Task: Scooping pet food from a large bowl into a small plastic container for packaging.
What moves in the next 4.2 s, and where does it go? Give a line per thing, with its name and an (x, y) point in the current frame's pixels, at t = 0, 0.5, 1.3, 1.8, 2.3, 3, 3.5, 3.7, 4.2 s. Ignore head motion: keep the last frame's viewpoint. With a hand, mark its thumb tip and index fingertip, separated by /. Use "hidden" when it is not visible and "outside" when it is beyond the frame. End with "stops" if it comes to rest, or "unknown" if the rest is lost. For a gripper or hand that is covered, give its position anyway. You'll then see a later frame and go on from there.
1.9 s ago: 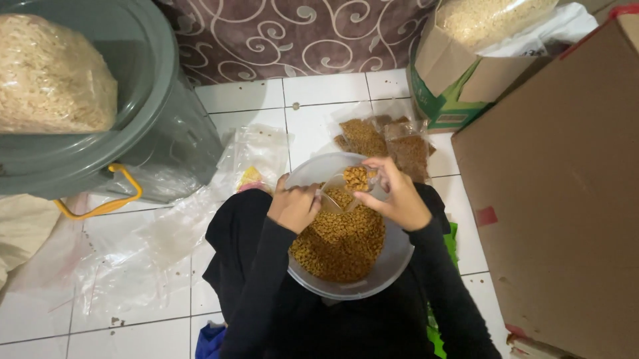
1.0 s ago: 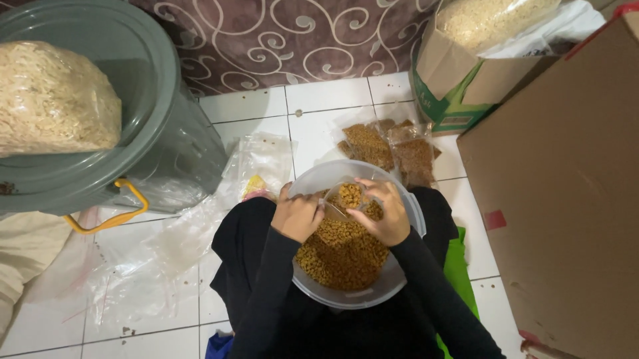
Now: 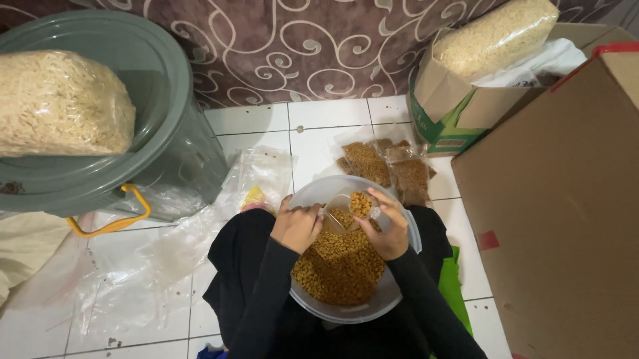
small clear plastic scoop cup: (363, 204) (353, 213) (356, 210) (356, 210) (357, 209) (367, 207) stops
right hand: (350, 208)/(376, 204) (347, 224)/(366, 215) (348, 221)/(364, 209) (349, 219)/(361, 207) (353, 219)/(363, 205) (360, 215)/(382, 203) (356, 218)/(382, 203) (354, 219)/(366, 199) (354, 218)/(369, 198)

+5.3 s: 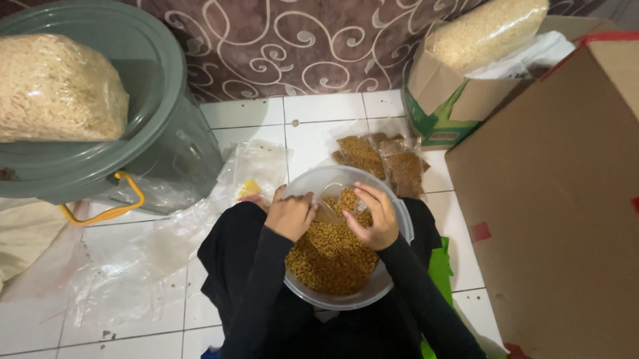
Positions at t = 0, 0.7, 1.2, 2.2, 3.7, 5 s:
small clear plastic scoop cup: (351, 199) (350, 198) (350, 196) (351, 192) (354, 184) (340, 182)
small clear plastic bag: (330, 205) (329, 205) (330, 203) (330, 197) (331, 189) (321, 185)
left hand: (315, 206)/(311, 196) (314, 205)/(310, 196) (316, 201)/(311, 199) (317, 198)/(312, 191) (319, 188)/(314, 185) (308, 184)/(307, 178)
right hand: (344, 209)/(355, 188) (345, 206)/(363, 191) (344, 204)/(361, 189) (346, 199)/(361, 185) (345, 193)/(359, 177) (332, 194)/(344, 181)

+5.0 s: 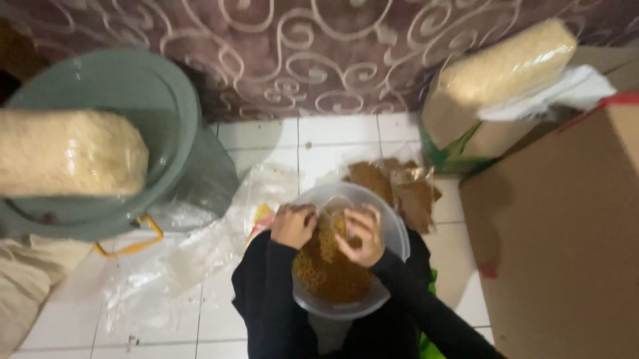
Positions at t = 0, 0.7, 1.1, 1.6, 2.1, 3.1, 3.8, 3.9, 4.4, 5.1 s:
small clear plastic scoop cup: (342, 223) (347, 213) (344, 212) (340, 214) (338, 213) (334, 204) (335, 189) (338, 187) (342, 188) (344, 189)
right hand: (335, 235)/(346, 224) (336, 220)/(345, 211) (337, 218)/(345, 207) (333, 221)/(338, 208) (330, 219)/(340, 202) (342, 221)/(332, 200) (340, 204)/(323, 176) (345, 202)/(332, 160) (349, 202)/(333, 171) (351, 204)/(334, 169)

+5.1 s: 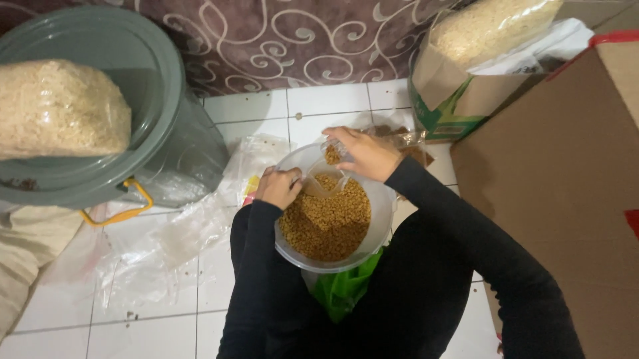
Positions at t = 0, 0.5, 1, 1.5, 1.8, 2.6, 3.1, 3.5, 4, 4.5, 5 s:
small clear plastic scoop cup: (335, 153) (337, 150) (333, 147) (330, 146) (327, 149) (326, 153) (325, 151) (326, 152) (324, 152) stops
left hand: (300, 181)/(300, 179) (301, 181)/(300, 179) (301, 181)/(299, 181) (301, 179)/(299, 180) (300, 180)/(298, 180) (299, 177)/(297, 178) (322, 218)/(318, 213) (314, 256)/(306, 242) (310, 246)/(310, 240) (306, 224)/(305, 221) (295, 177)/(295, 164)
right hand: (342, 167)/(325, 133) (342, 166)/(328, 127) (339, 161)/(323, 138) (337, 161)/(321, 123) (336, 162)/(318, 136) (331, 168)/(318, 147) stops

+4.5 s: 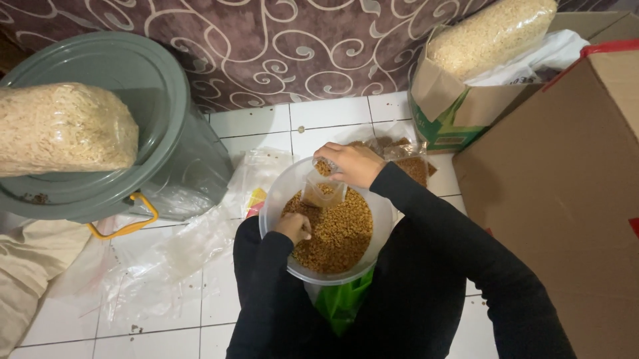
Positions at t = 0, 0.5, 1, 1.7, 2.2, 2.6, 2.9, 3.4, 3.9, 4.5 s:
small clear plastic scoop cup: (324, 166) (322, 163) (321, 162) (322, 159) (321, 160) (317, 157) (319, 159) (318, 165) (319, 168) (315, 179)
left hand: (310, 235)/(309, 232) (297, 189)/(297, 176) (300, 191)/(300, 191) (299, 197)/(297, 196) stops
right hand: (332, 180)/(318, 159) (332, 176)/(314, 158) (334, 174)/(318, 156) (333, 172)/(318, 147) (330, 174)/(317, 149) (328, 169)/(313, 143) (331, 170)/(310, 147) (326, 172)/(307, 154) (326, 177)/(309, 160) (332, 178)/(301, 165)

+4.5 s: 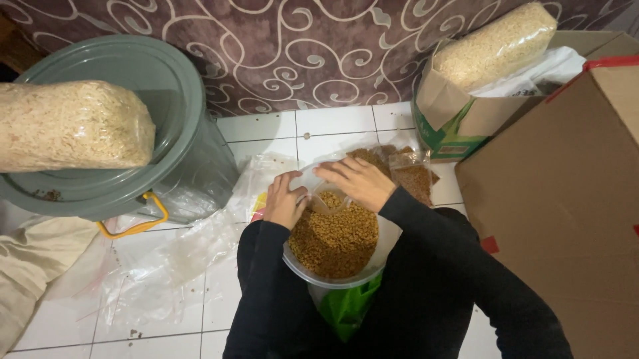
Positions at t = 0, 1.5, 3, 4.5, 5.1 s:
small clear plastic scoop cup: (329, 183) (336, 184) hidden hidden (355, 194)
small clear plastic bag: (327, 201) (328, 203) (334, 161) (334, 202) (332, 199)
left hand: (307, 198)/(304, 198) (307, 201)/(305, 201) (302, 147)/(303, 155) (319, 198)/(313, 197) (312, 196)/(309, 197)
right hand: (345, 183)/(317, 169) (345, 195)/(325, 175) (346, 251)/(327, 245) (345, 260)/(318, 245) (372, 209)/(347, 172)

